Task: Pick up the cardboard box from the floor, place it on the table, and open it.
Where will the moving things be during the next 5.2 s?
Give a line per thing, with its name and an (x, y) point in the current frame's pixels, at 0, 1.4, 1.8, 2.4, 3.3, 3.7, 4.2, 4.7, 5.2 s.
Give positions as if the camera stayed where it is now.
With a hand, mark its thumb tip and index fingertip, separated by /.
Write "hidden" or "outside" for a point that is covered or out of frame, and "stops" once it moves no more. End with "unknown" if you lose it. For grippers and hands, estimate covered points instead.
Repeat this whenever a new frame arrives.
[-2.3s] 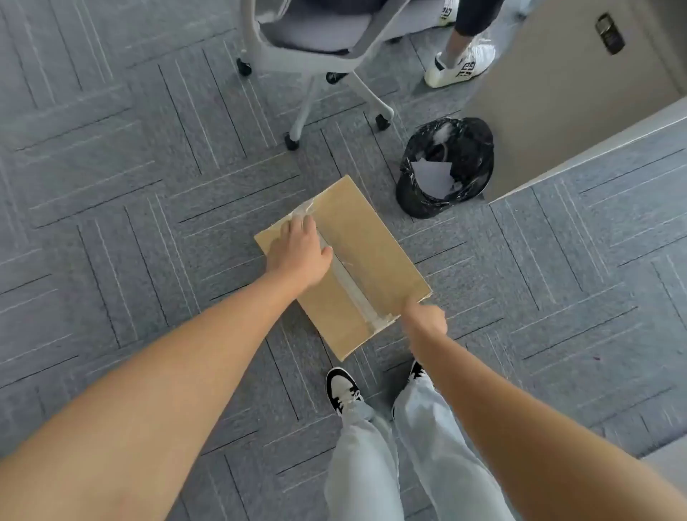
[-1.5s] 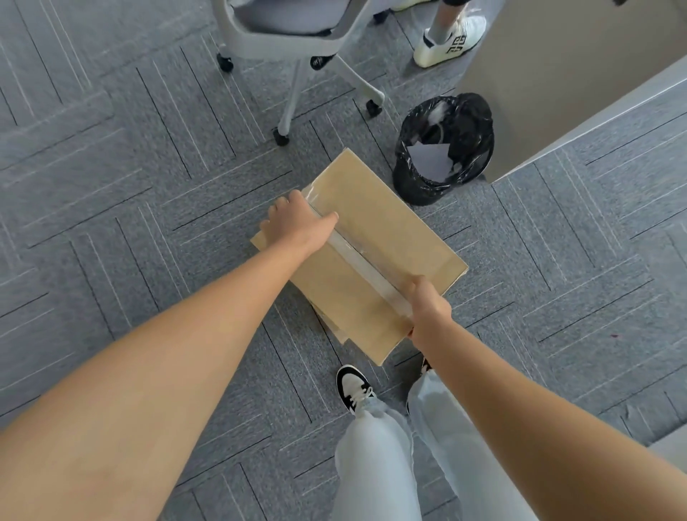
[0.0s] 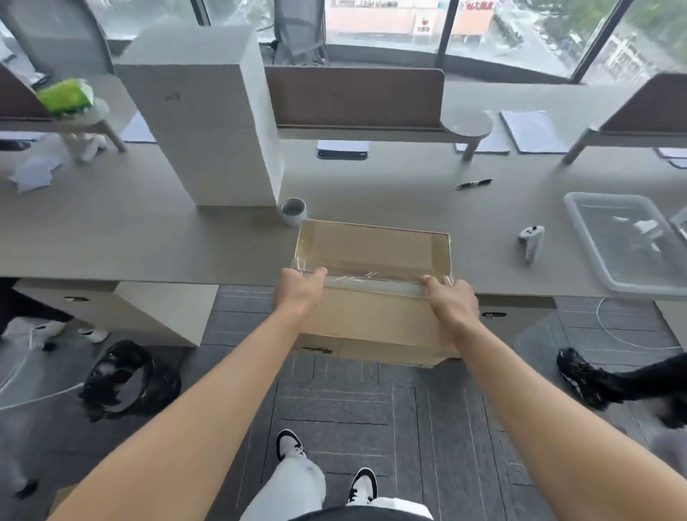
brown cardboard box: (372, 292) (432, 193) (438, 191) (435, 193) (448, 181) (440, 205) (442, 196) (436, 197) (434, 200)
left hand: (322, 266)/(298, 276) (412, 192)/(382, 197) (424, 200)/(390, 179) (438, 215)/(417, 196) (442, 179)/(437, 190) (442, 220)/(430, 229) (439, 198)/(429, 202) (427, 200)/(424, 185) (423, 204)/(421, 193)
right hand: (430, 274)/(444, 288) (476, 189)/(481, 192) (473, 192)/(487, 184) (458, 198)/(457, 197) (486, 174)/(475, 183) (458, 205)/(454, 206) (466, 182)/(462, 169) (450, 162)/(452, 143) (450, 187)/(461, 162)

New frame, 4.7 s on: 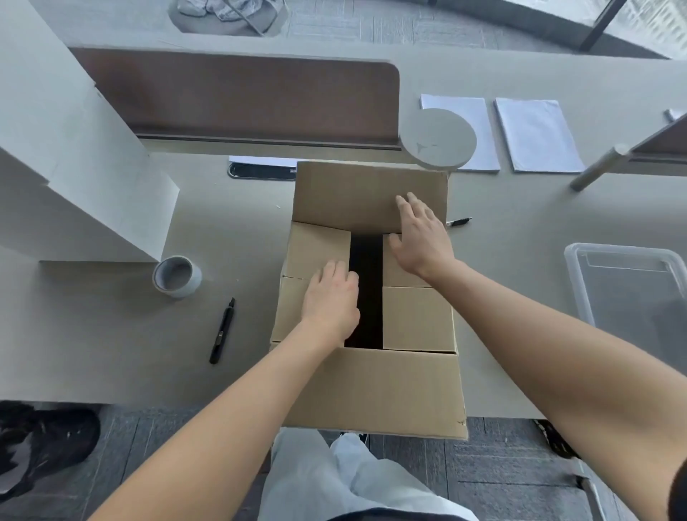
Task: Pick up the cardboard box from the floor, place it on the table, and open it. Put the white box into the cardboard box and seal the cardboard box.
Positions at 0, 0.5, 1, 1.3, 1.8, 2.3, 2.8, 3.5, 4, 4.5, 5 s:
brown cardboard box: (368, 295) (366, 298) (369, 297) (370, 297) (370, 292) (372, 294) (370, 292) (367, 285) (374, 266) stops
left hand: (354, 300)/(353, 271) (351, 299)/(353, 273) (329, 271)/(328, 246) (278, 279)/(268, 238) (311, 305)/(281, 262) (327, 308)/(292, 269) (317, 302)/(277, 265) (324, 302)/(277, 262) (290, 302)/(264, 277) outside outside
right hand: (395, 233)/(402, 197) (394, 271)/(415, 230) (376, 295)/(380, 257) (376, 299)/(376, 272) (382, 294)/(383, 265) (478, 285)/(468, 244) (436, 311)/(467, 277) (404, 298)/(459, 272) (360, 298)/(381, 261) (111, 234)/(151, 204) outside

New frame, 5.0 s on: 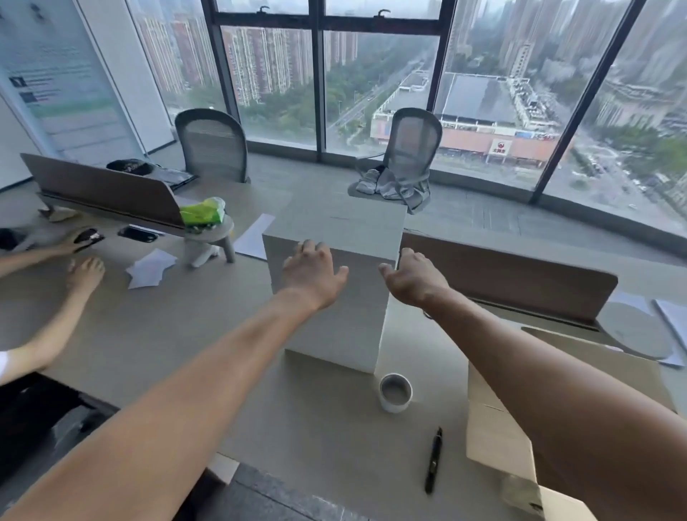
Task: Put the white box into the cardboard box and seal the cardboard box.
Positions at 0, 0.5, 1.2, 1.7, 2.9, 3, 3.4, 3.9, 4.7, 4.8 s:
white box with handwriting: (335, 247) (337, 245) (343, 246) (371, 272) (641, 434) (633, 431) (606, 439) (598, 452) (579, 454) (579, 453)
left hand: (343, 264)/(322, 254) (328, 224)/(309, 216) (319, 211)/(282, 218) (354, 237)/(318, 236) (637, 405)/(579, 400) (626, 402)/(568, 395) (594, 419)/(552, 411) (592, 436)/(573, 437) (601, 469)/(539, 424) (599, 468)/(536, 421)
right hand: (384, 262)/(402, 262) (382, 227)/(404, 232) (383, 223)/(398, 243) (430, 253)/(441, 273) outside outside outside outside (680, 474)/(685, 481) outside/(682, 483)

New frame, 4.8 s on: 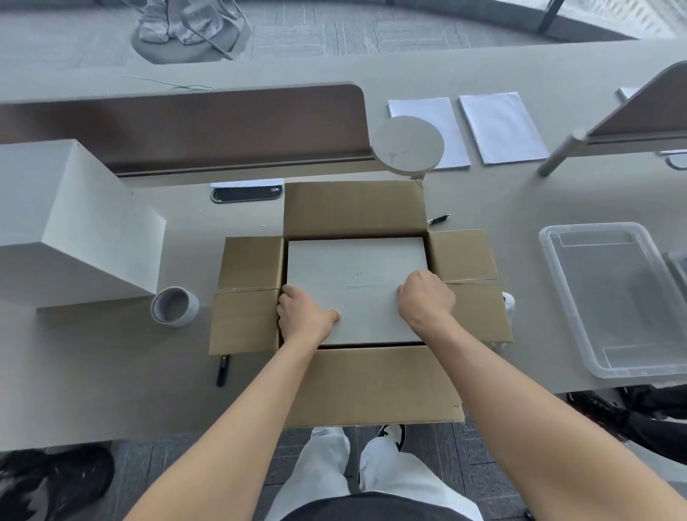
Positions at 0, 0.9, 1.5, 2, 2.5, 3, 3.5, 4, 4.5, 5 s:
left hand: (339, 313)/(286, 291) (340, 313)/(285, 284) (409, 309)/(411, 283) (416, 313)/(415, 287) (413, 310)/(416, 285) (316, 300)/(305, 278) (237, 288)/(208, 279) (236, 272)/(224, 266) (341, 298)/(332, 274) (333, 316)/(331, 279)
right hand: (415, 291)/(415, 293) (406, 293)/(419, 269) (475, 283)/(482, 272) (486, 275)/(494, 286) (491, 260)/(488, 254) (363, 290)/(387, 270) (344, 298)/(387, 278) (347, 302)/(386, 276) (390, 313)/(387, 277) (399, 330)/(407, 299)

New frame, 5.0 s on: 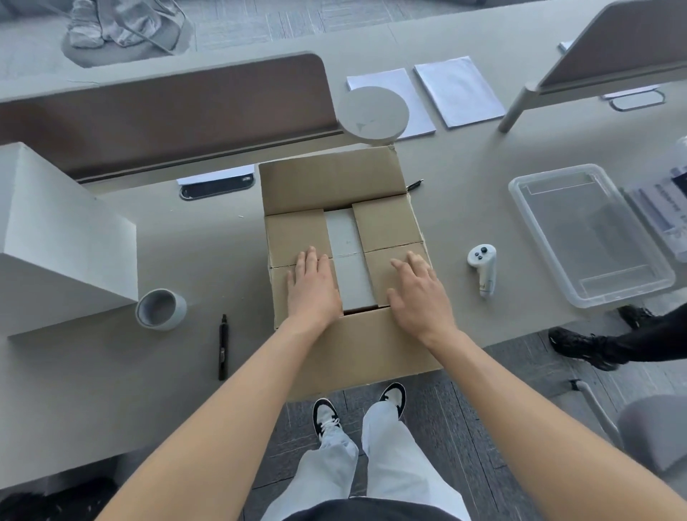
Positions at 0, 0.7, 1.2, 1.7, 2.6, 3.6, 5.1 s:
brown cardboard box: (346, 269) (342, 260) (345, 252) (349, 251) (351, 264) stops
left hand: (327, 287)/(320, 252) (365, 272)/(347, 253) (363, 276)/(345, 250) (378, 279)/(362, 267) (387, 297)/(363, 260) (391, 295)/(332, 250) (193, 325)/(176, 317)
right hand: (394, 288)/(397, 259) (439, 271)/(465, 253) (414, 229)/(431, 215) (416, 214)/(420, 206) (407, 228)/(396, 208) (392, 258)/(398, 225) (255, 273)/(270, 237)

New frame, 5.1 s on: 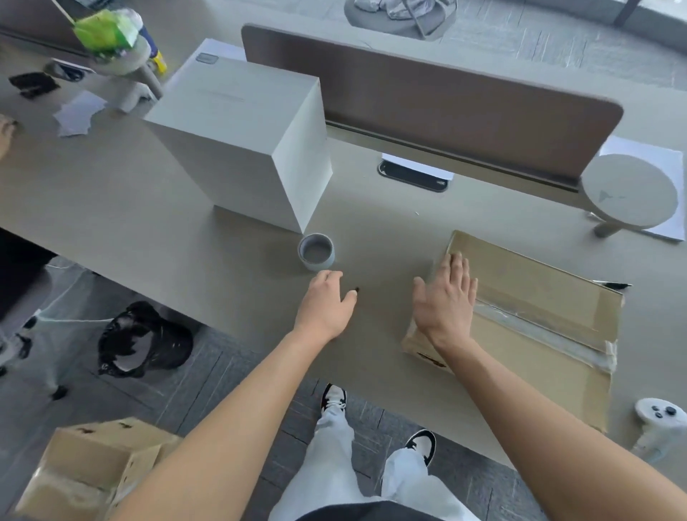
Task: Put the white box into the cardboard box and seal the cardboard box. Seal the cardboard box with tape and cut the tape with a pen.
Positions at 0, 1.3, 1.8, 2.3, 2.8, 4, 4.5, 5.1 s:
roll of clear tape: (317, 252) (375, 246) (459, 277) (553, 337) (567, 333) (509, 302) (491, 302) (492, 305)
left hand: (350, 288)/(339, 272) (373, 249)/(371, 257) (462, 280)/(457, 286) (581, 362)/(573, 330) (587, 349)/(581, 328) (541, 330)/(524, 297) (518, 324)/(506, 290) (516, 322)/(507, 296)
right hand: (422, 279)/(453, 255) (433, 277)/(447, 254) (487, 287)/(487, 290) (588, 354)/(584, 356) (615, 352)/(609, 356) (657, 377)/(651, 375) (640, 368)/(637, 370) (624, 375)/(621, 369)

